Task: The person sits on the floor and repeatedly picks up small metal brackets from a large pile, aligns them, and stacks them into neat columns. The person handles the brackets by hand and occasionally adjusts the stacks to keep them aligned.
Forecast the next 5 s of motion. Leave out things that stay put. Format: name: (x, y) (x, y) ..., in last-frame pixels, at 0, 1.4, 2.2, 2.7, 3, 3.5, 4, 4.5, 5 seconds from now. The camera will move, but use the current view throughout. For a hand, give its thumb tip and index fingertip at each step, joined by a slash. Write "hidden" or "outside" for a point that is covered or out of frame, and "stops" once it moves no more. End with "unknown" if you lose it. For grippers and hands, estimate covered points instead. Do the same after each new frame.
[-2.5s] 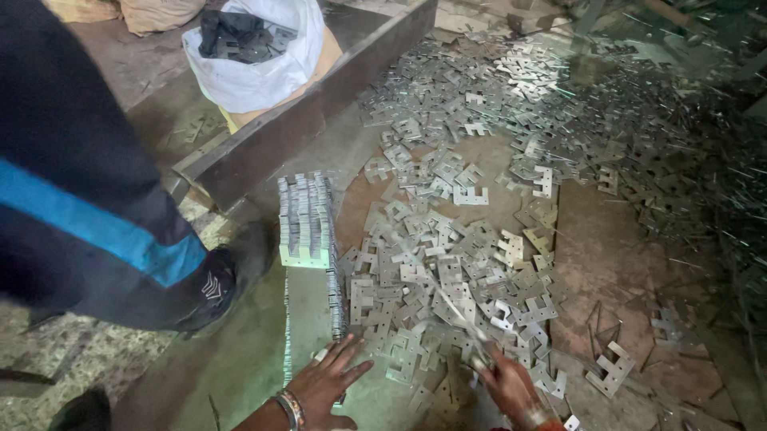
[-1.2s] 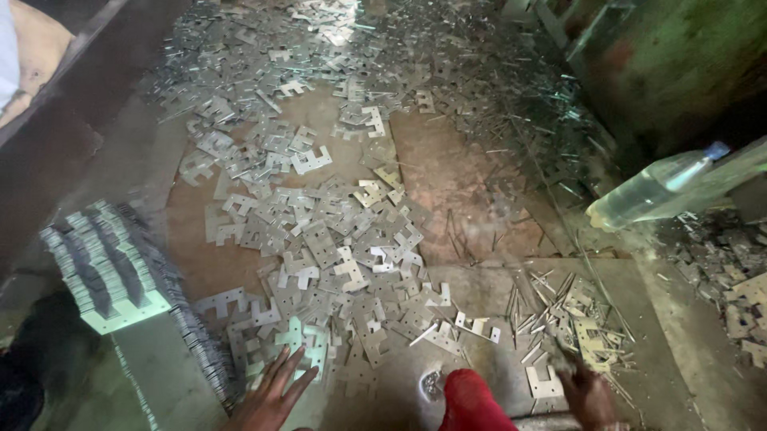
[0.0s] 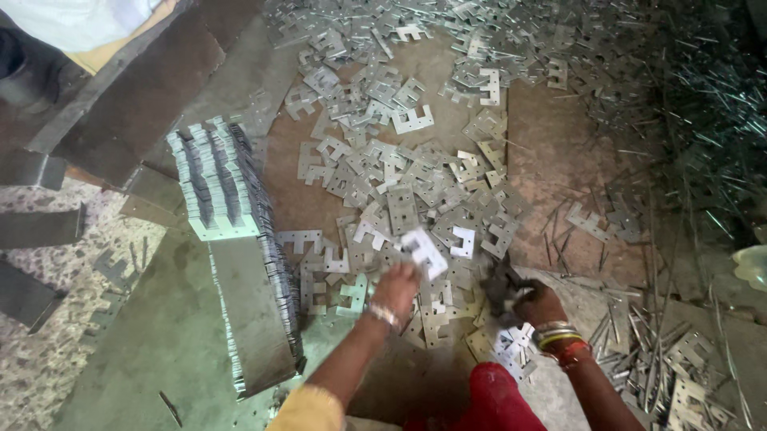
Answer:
bunch of E-shaped metal brackets: (423, 254) (380, 322) (353, 325) (363, 328) (362, 332) (374, 333) (380, 329) (367, 325) (354, 329)
left hand: (409, 287)/(416, 274) (387, 310)/(377, 288) (331, 300)/(356, 301) (338, 306)/(350, 303) (354, 314)/(344, 299) (371, 314)/(376, 305) (380, 331)/(361, 305) (346, 300)/(372, 305) (329, 304)/(362, 309)
right hand: (520, 304)/(519, 286) (438, 295)/(433, 279) (384, 285)/(382, 261) (402, 278)/(404, 268) (432, 277)/(432, 266) (457, 292)/(445, 273) (436, 284)/(444, 257) (456, 302)/(428, 282) (398, 305)/(406, 288)

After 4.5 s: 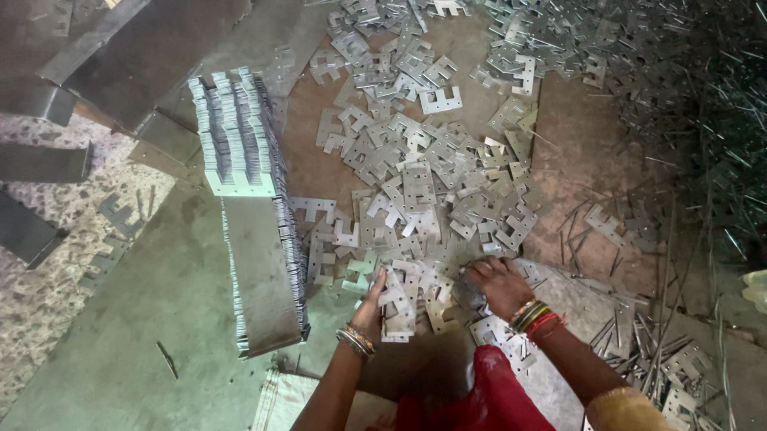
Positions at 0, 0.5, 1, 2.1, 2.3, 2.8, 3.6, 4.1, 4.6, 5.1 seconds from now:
bunch of E-shaped metal brackets: (399, 302) (388, 304) (383, 308) (385, 309) (382, 307) (396, 322) (371, 309) (376, 305) (380, 307) (372, 307)
left hand: (382, 275)/(405, 283) (367, 277)/(396, 286) (377, 288)/(384, 285) (366, 280)/(381, 279) (365, 279)/(384, 276) (392, 293)/(402, 289) (371, 289)/(381, 290) (371, 292)/(378, 284) (375, 296)/(380, 288) (365, 294)/(373, 291)
right hand: (492, 290)/(466, 267) (432, 286)/(441, 270) (436, 295)/(439, 266) (441, 318)/(456, 296) (446, 308)/(462, 283) (456, 263)/(446, 242) (446, 293)/(447, 272) (428, 277)/(426, 262) (433, 294)/(433, 276) (433, 265)/(430, 249)

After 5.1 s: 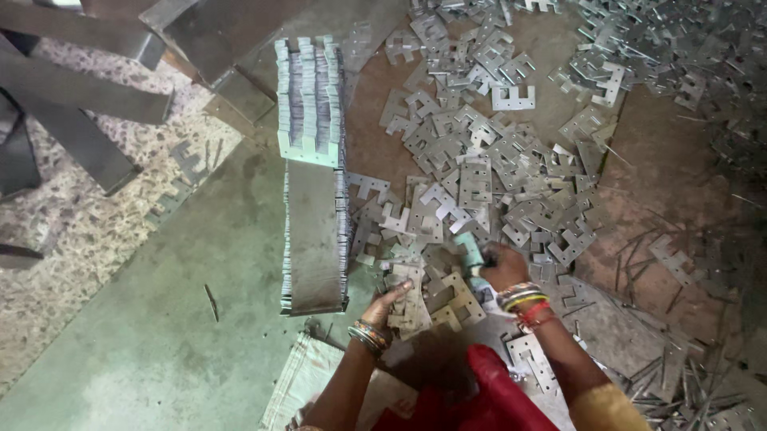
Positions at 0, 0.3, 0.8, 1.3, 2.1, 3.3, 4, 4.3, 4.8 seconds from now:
left hand: (406, 285)/(412, 283) (398, 277)/(412, 279) (386, 273)/(408, 280) (398, 280)/(418, 283) (385, 270)/(413, 278) (397, 285)/(407, 284) (402, 291)/(415, 287) (415, 294)/(422, 287) (414, 279)/(428, 284)
right hand: (476, 269)/(475, 252) (458, 307)/(479, 289) (466, 302)/(483, 271) (472, 289)/(477, 273) (498, 321)/(495, 292) (470, 306)/(471, 294) (464, 320)/(459, 298) (446, 325)/(438, 311) (485, 286)/(475, 279)

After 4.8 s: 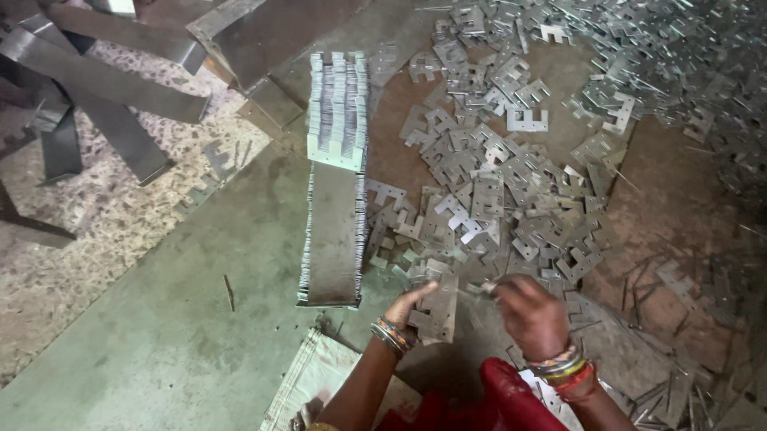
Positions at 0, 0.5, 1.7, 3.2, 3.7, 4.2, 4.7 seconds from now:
bunch of E-shaped metal brackets: (434, 303) (414, 267) (324, 164) (337, 160) stops
left hand: (433, 283)/(445, 289) (432, 268)/(430, 249) (335, 197)/(290, 135) (430, 291)/(425, 286) (416, 270)/(416, 269) (422, 269)/(406, 255) (431, 270)/(429, 257)
right hand: (504, 291)/(495, 284) (449, 273)/(456, 236) (343, 207)/(338, 158) (470, 267)/(451, 241) (472, 285)/(485, 258) (493, 255)/(477, 240) (491, 311)/(497, 293)

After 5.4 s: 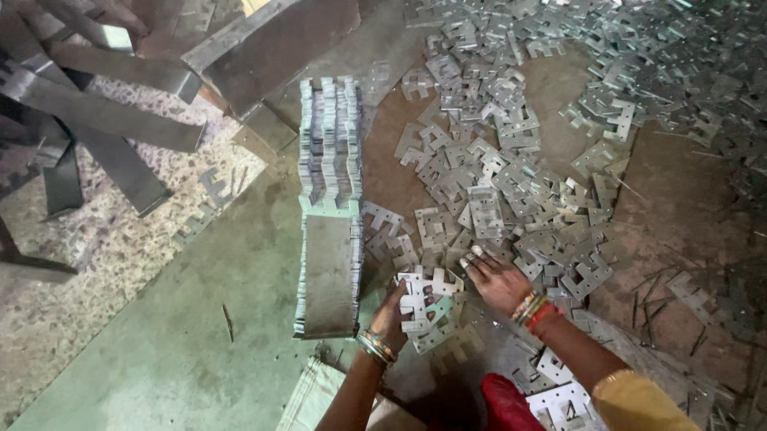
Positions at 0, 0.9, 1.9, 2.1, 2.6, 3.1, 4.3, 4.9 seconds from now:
bunch of E-shaped metal brackets: (415, 303) (417, 305) (422, 312) (422, 310) (410, 318) (419, 308) (399, 319) (399, 325)
left hand: (399, 280)/(416, 280) (424, 300)/(412, 289) (427, 301)/(408, 286) (417, 296)/(413, 289) (374, 282)/(397, 288) (407, 287)/(417, 280) (388, 296)/(401, 299) (392, 297)/(401, 296)
right hand: (481, 280)/(466, 259) (476, 292)/(478, 278) (485, 299)/(480, 277) (487, 309)/(485, 293) (477, 267)/(463, 249) (473, 289)/(469, 277) (450, 284)/(453, 280) (449, 341)/(437, 318)

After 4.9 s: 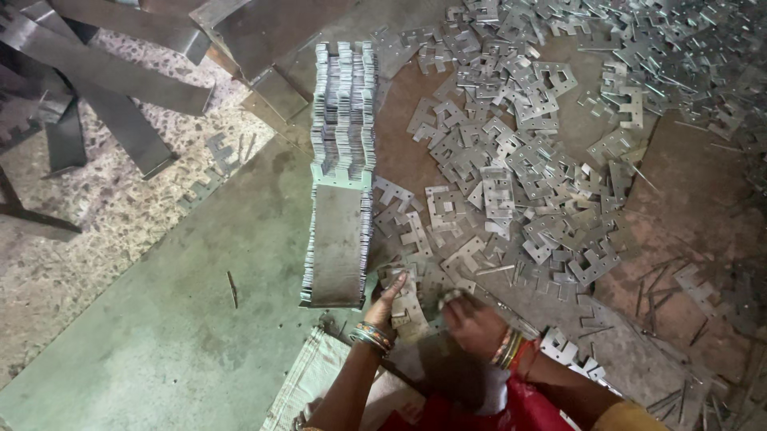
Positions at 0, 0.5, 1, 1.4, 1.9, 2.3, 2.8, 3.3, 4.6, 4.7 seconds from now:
right hand: (456, 323)/(444, 299) (475, 266)/(452, 246) (479, 273)/(460, 252) (451, 294)/(446, 269) (445, 299)/(447, 276) (462, 306)/(453, 280) (475, 324)/(465, 304) (462, 206)/(448, 186) (470, 259)/(456, 246) (462, 265)/(456, 238)

